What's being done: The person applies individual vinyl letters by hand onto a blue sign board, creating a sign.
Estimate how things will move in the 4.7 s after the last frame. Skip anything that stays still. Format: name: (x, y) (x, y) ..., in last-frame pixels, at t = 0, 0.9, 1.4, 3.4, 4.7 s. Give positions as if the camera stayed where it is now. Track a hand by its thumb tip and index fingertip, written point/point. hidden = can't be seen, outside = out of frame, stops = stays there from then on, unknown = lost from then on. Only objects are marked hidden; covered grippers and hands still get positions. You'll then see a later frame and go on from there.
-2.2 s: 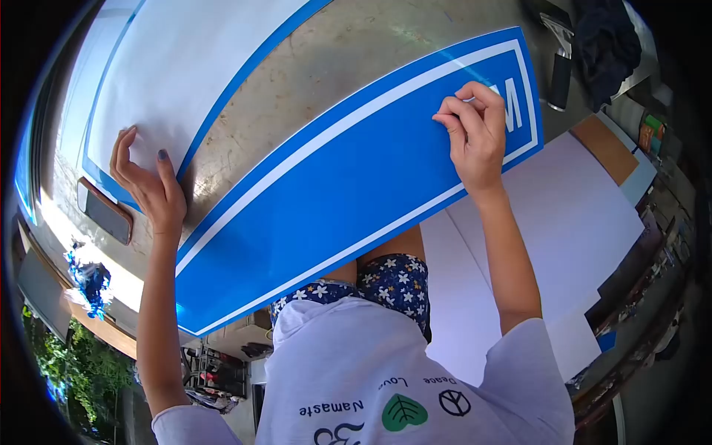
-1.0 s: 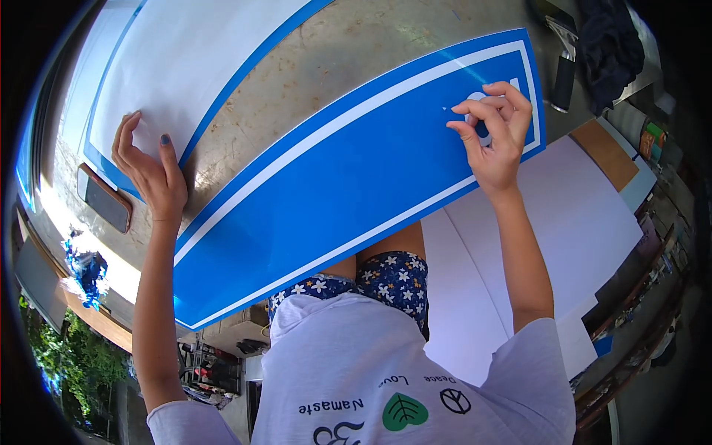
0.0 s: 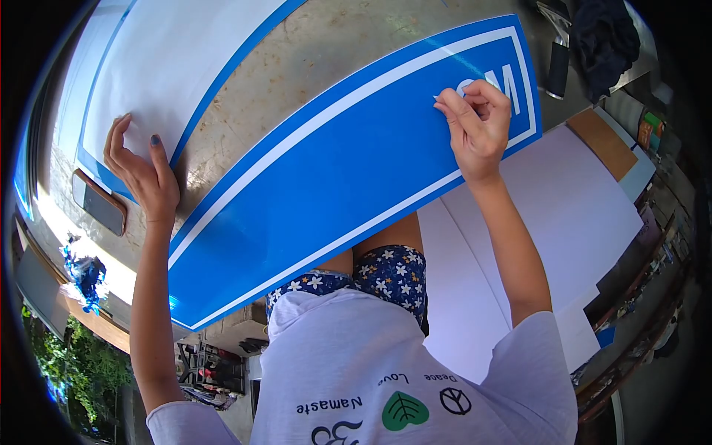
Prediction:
blue vinyl letter O cutout: hidden hidden hidden (428, 111) (445, 139)
right hand: (437, 101)/(440, 89) (429, 94)/(436, 87) (433, 93)/(440, 91) (436, 112)/(442, 112) (457, 114)/(439, 115)

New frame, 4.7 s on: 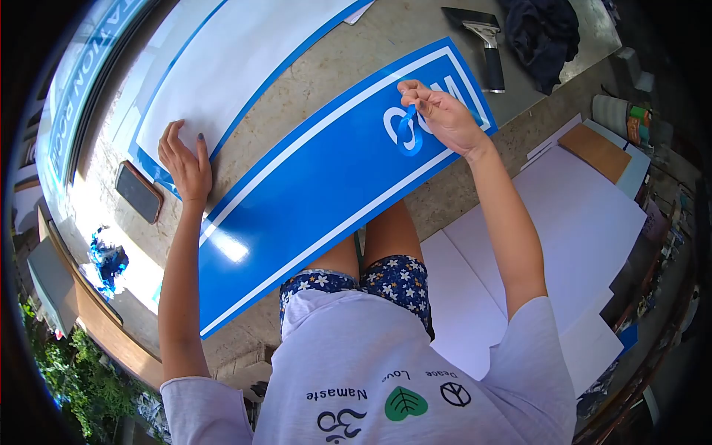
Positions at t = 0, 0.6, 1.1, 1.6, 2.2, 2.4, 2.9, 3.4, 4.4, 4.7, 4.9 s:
blue vinyl letter O cutout: (406, 130) (363, 264) (273, 300) (104, 266) hidden hidden hidden hidden hidden hidden hidden
left hand: (199, 134)/(181, 119) (282, 200)/(283, 191) (237, 306)/(242, 295) (95, 276)/(102, 273) (108, 275)/(102, 290) (107, 274)/(98, 292) (147, 240)/(118, 243) (180, 159)/(153, 148) (186, 152)/(166, 138) stops
right hand: (409, 109)/(400, 116) (404, 281)/(397, 248) (336, 356)/(331, 320) (428, 291)/(431, 270) (442, 285)/(445, 266) (443, 285)/(445, 269) (438, 280)/(439, 265) (413, 264)/(413, 255) (385, 133)/(381, 123) stops

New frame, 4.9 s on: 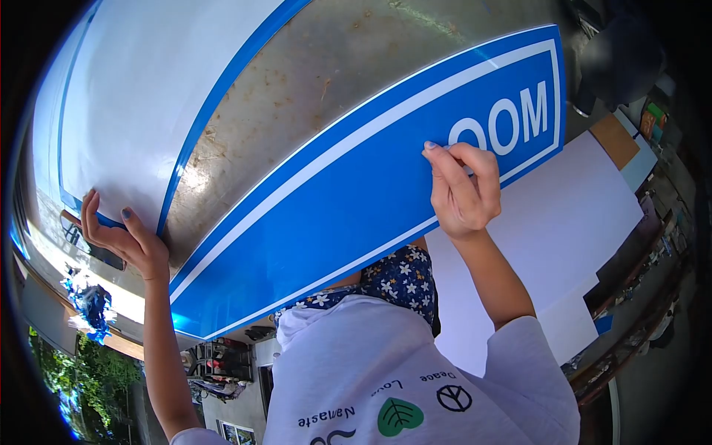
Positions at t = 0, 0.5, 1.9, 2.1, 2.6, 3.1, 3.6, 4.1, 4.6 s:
right hand: (426, 151)/(429, 145) (426, 144)/(431, 133) (426, 143)/(427, 133) (431, 144)/(436, 139) (419, 141)/(425, 134) (420, 135)/(425, 132) (423, 148)/(432, 143) (422, 140)/(424, 136) (422, 136)/(429, 132)

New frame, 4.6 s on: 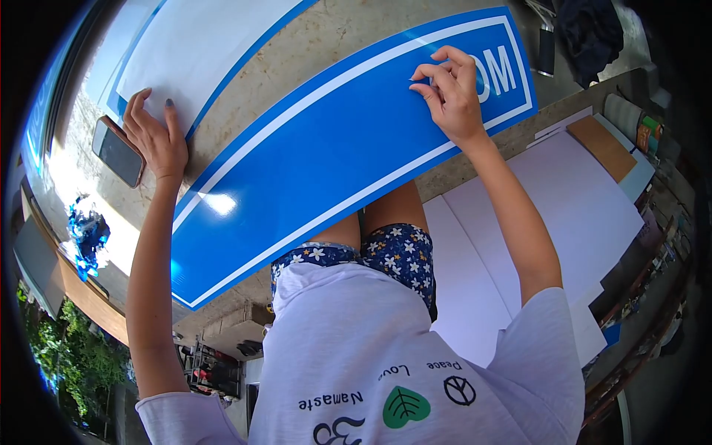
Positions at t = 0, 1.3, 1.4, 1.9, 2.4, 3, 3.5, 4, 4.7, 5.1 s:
blue vinyl letter R cutout: hidden hidden hidden (414, 102) (423, 114) (452, 69) (515, 185) (406, 320) (75, 237) hidden
left hand: (170, 100)/(149, 89) (169, 100)/(151, 88) (169, 100)/(151, 88) (169, 101)/(150, 88) (169, 100)/(150, 89) (167, 102)/(149, 89) (189, 100)/(170, 85) (389, 319)/(380, 306) (70, 250)/(74, 242) (82, 261)/(84, 262)
right hand: (414, 80)/(418, 75) (407, 81)/(415, 80) (407, 84)/(415, 82) (415, 95)/(421, 89) (423, 94)/(435, 96) (478, 68)/(474, 64) (548, 213)/(537, 200) (446, 330)/(434, 322) (460, 286)/(465, 267) (486, 278)/(492, 265)

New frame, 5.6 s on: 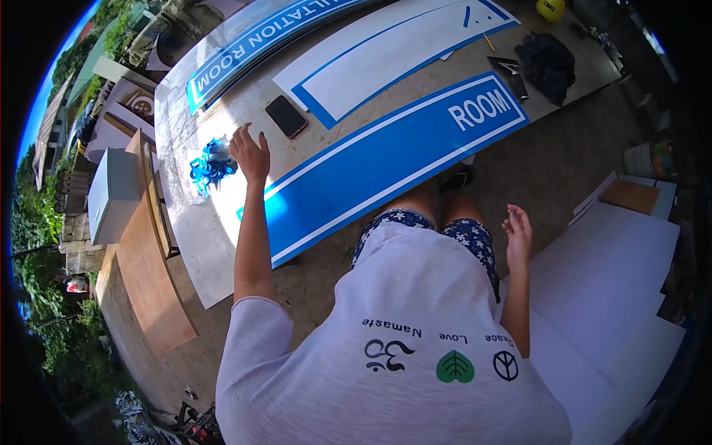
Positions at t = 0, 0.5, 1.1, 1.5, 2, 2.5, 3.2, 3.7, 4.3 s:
left hand: (260, 134)/(248, 123) (330, 100)/(318, 87) stops
right hand: (514, 213)/(510, 206) (484, 202)/(482, 198) (435, 116)/(435, 110) (438, 124)/(435, 115) (437, 125)/(434, 116) (436, 123)/(433, 113) (435, 121)/(434, 115) stops

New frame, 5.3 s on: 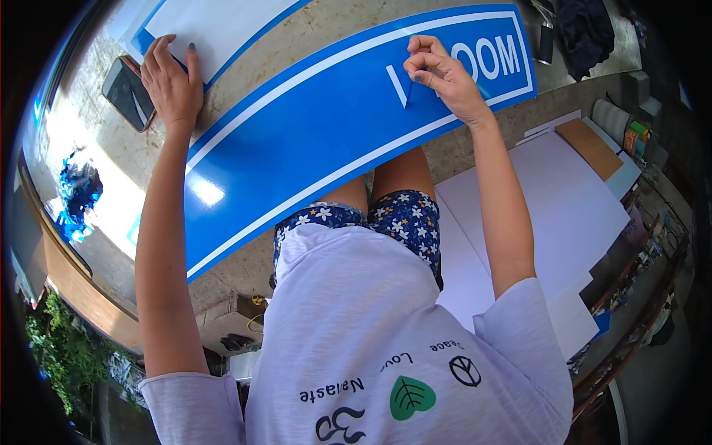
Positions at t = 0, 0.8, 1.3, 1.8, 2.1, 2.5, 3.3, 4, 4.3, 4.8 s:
blue vinyl letter L cutout: (408, 92) (447, 69) (448, 196) (357, 236) (104, 202) (65, 209) hidden hidden hidden hidden
right hand: (408, 74)/(406, 75) (460, 51)/(442, 49) (469, 205)/(436, 177) (406, 272)/(379, 237) (437, 251)/(430, 219) (482, 241)/(480, 220) (479, 229)/(474, 211) (404, 141)/(405, 131) (383, 77)/(387, 70) (373, 86)/(374, 75)

